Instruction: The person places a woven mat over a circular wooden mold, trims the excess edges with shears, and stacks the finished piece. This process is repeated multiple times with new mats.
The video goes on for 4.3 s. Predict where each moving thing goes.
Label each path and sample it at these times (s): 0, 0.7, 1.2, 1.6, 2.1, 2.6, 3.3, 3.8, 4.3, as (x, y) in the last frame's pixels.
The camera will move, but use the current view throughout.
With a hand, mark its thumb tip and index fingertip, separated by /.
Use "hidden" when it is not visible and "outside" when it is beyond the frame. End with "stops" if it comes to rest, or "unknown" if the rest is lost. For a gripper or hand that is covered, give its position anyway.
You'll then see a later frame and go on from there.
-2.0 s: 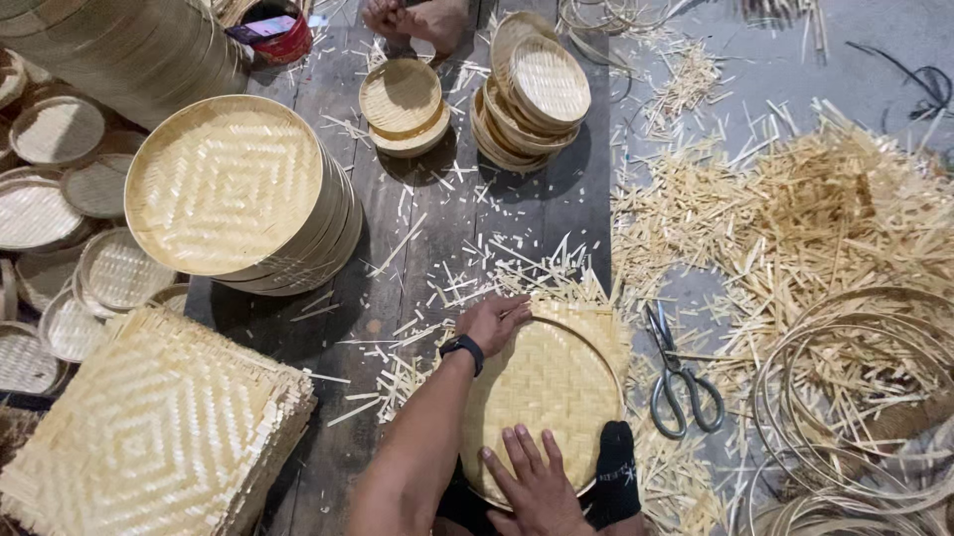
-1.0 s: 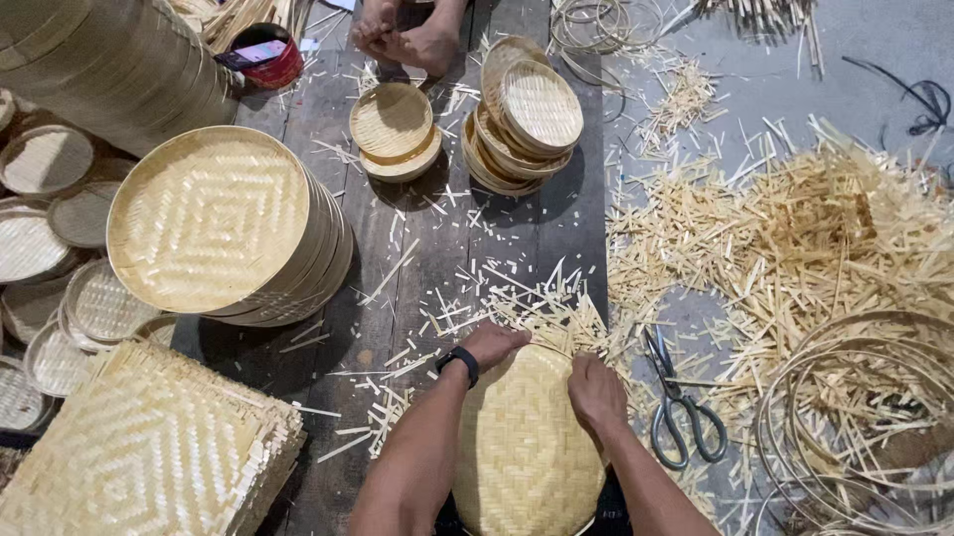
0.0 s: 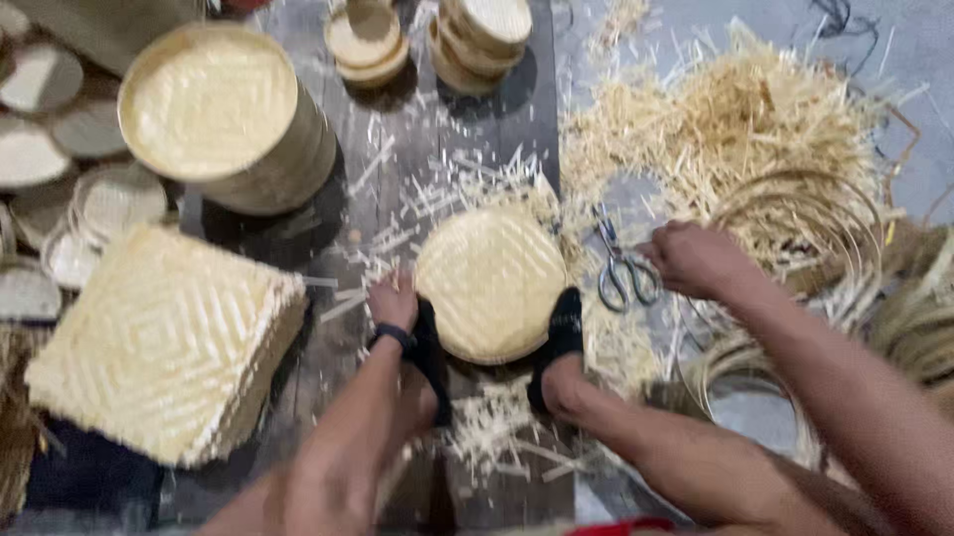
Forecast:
woven bamboo mat (round tray): (489, 283) (496, 280) (511, 303) (509, 299) (509, 313) (502, 299) (514, 301) (505, 305) (496, 306)
metal shears: (617, 261) (617, 261) (617, 261) (617, 261) (617, 255) (622, 302) (588, 291) (568, 282) (573, 285)
thin bamboo hoop: (489, 287) (497, 285) (511, 303) (509, 299) (509, 313) (502, 299) (514, 301) (504, 305) (495, 306)
left hand: (407, 266)/(394, 265) (399, 262)/(422, 267) (434, 268)/(421, 275) (486, 309)/(460, 272) (504, 302)/(474, 265) (552, 304)/(519, 252) (551, 331)/(550, 270) (527, 345)/(548, 290) (556, 309)/(511, 279)
right hand: (643, 250)/(664, 255) (577, 239)/(554, 242) (592, 262)/(585, 268) (521, 282)/(512, 239) (605, 256)/(609, 250) (613, 318)/(620, 314) (596, 295)/(621, 281) (590, 284)/(608, 271) (586, 287)/(606, 268)

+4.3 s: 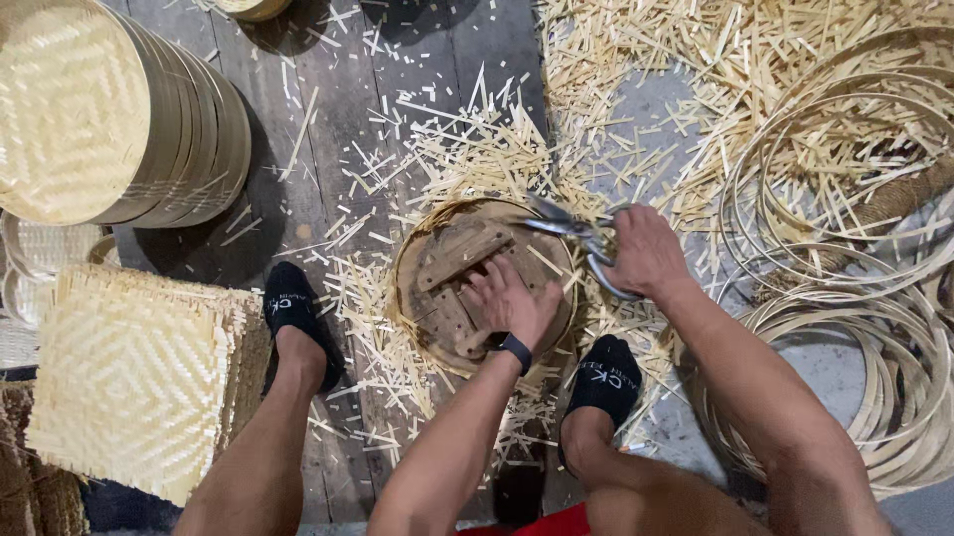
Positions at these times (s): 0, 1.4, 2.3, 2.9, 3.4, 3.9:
metal shears: (581, 235) (562, 229) (560, 222) (582, 234) (594, 245) (573, 229)
left hand: (555, 286)/(498, 254) (520, 361)/(516, 294) (531, 299)/(486, 242) (509, 340)/(513, 265) (519, 292)/(460, 264) (532, 322)/(485, 264)

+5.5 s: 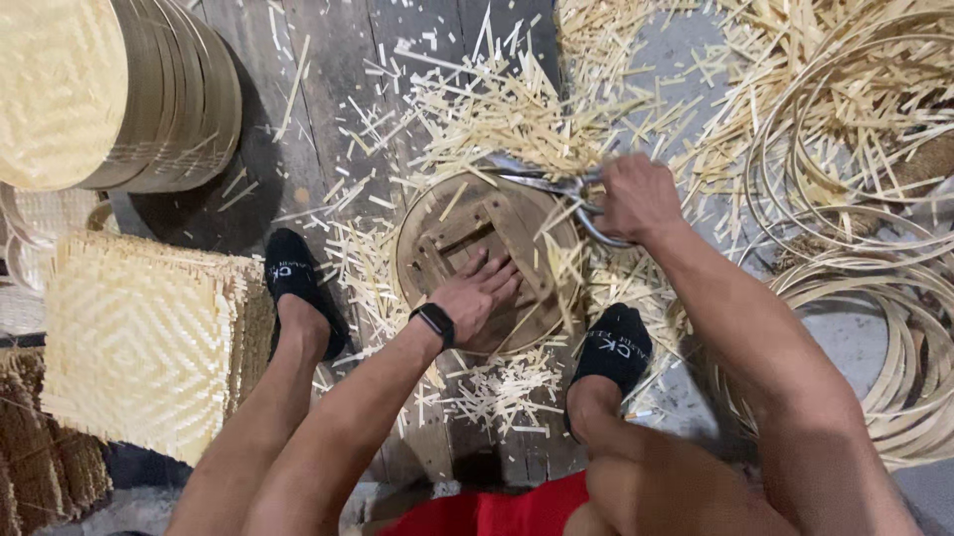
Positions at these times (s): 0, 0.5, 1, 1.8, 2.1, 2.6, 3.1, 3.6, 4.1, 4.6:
woven bamboo mat (round tray): (489, 262) (487, 262) (484, 269) (489, 265) (487, 265) (492, 238) (471, 241) (524, 216) (400, 200) (456, 234)
round wooden mold: (489, 262) (487, 262) (487, 271) (486, 266) (486, 265) (490, 238) (473, 238) (552, 258) (514, 239) (501, 238)
metal shears: (568, 188) (676, 163) stops
thin bamboo hoop: (489, 262) (487, 262) (484, 269) (489, 265) (487, 265) (492, 238) (471, 241) (534, 224) (400, 200) (456, 234)
left hand: (490, 307)/(515, 273) (496, 191)/(489, 202) (527, 186)/(513, 175) (398, 236)/(392, 241) (420, 315)/(427, 321) (474, 318)/(470, 319) (446, 301)/(431, 301) (487, 288)/(455, 240) (243, 210)/(281, 207) (552, 263)/(512, 225)
right hand: (594, 203)/(615, 188) (661, 223)/(713, 177) (567, 254)/(577, 260) (596, 269)/(596, 258) (566, 290)/(572, 286) (571, 262)/(578, 264) (525, 249)/(551, 207) (624, 217)/(574, 206) (590, 237)/(546, 231) (576, 313)/(582, 317)

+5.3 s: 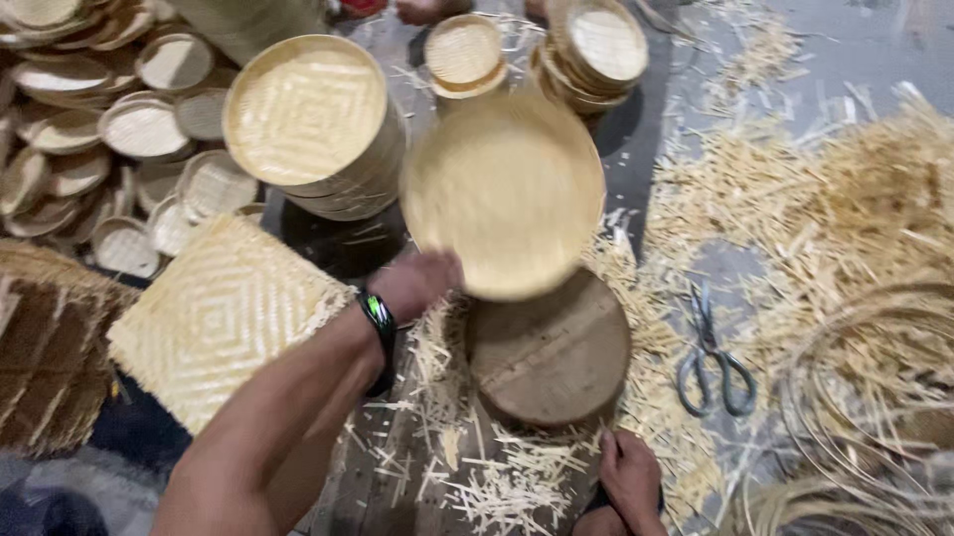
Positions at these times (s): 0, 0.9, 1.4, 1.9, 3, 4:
woven bamboo mat (round tray): (502, 195) (301, 105) stops
woven bamboo mat: (221, 316) (221, 316) (221, 316) (219, 322) (228, 330) (227, 347)
thin bamboo hoop: (502, 195) (301, 105) stops
left hand: (442, 278)/(450, 268) (335, 174)/(351, 161) (306, 367)/(273, 322) (261, 377)/(259, 354) (282, 377)/(274, 380) (422, 333)/(429, 325)

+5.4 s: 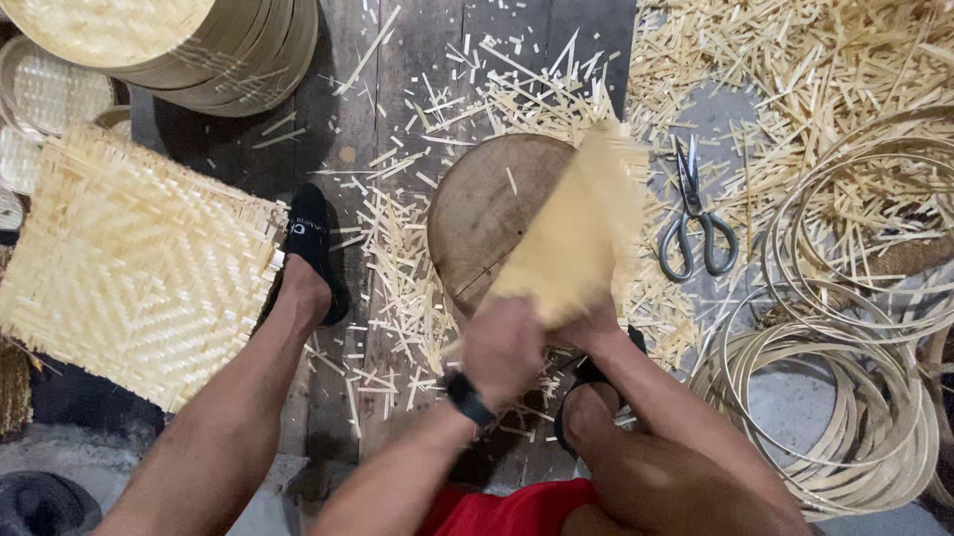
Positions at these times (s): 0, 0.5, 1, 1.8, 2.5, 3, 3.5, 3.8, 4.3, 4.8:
woven bamboo mat: (563, 238) (515, 223) (494, 223) (515, 227) stops
thin bamboo hoop: hidden hidden (913, 239) (794, 382) (660, 510) (581, 356) (529, 219) (517, 226) stops
left hand: (527, 313)/(532, 310) (426, 241)/(410, 230) (410, 241)/(390, 236) (662, 267)/(677, 247) (567, 262)/(557, 349) (382, 216)/(433, 238) (366, 193)/(391, 207) (416, 222)/(410, 218) (421, 228)/(412, 225) (430, 228)/(422, 227)
right hand: (525, 289)/(531, 240) (513, 286)/(516, 237) (745, 279)/(792, 269) outside (563, 331)/(616, 310) (825, 234)/(756, 223) (675, 240)/(678, 216) (619, 232)/(627, 216) (619, 237)/(622, 224) (616, 237)/(622, 227)

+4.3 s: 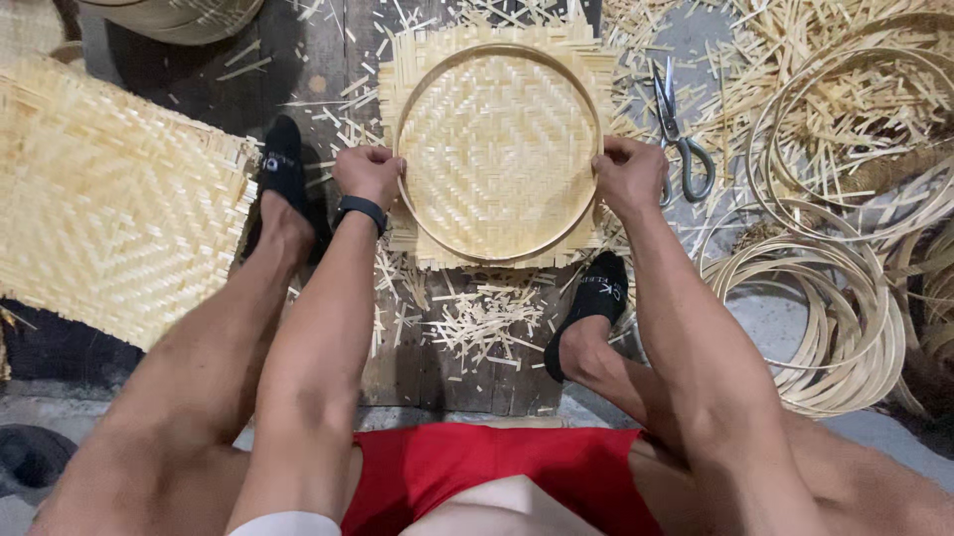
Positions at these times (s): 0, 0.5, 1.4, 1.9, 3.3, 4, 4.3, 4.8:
woven bamboo mat: (496, 152) (496, 152) (506, 148) (506, 145) (498, 164) (496, 163) (500, 163) (536, 155)
thin bamboo hoop: (498, 153) (497, 159) (506, 157) (504, 154) (498, 165) (496, 167) (500, 163) (536, 154)
left hand: (399, 160)/(390, 157) (409, 161)/(400, 161) (496, 57)/(495, 40) (489, 48)/(492, 41) (419, 75)/(415, 131) (381, 155)/(372, 160) (390, 128)/(417, 155) (438, 118)/(446, 121)
right hand: (597, 157)/(600, 144) (595, 157)/(601, 148) (454, 250)/(463, 181) (456, 247)/(460, 190) (572, 68)/(572, 107) (632, 178)/(642, 169) (603, 120)/(580, 133) (651, 126)/(622, 162)

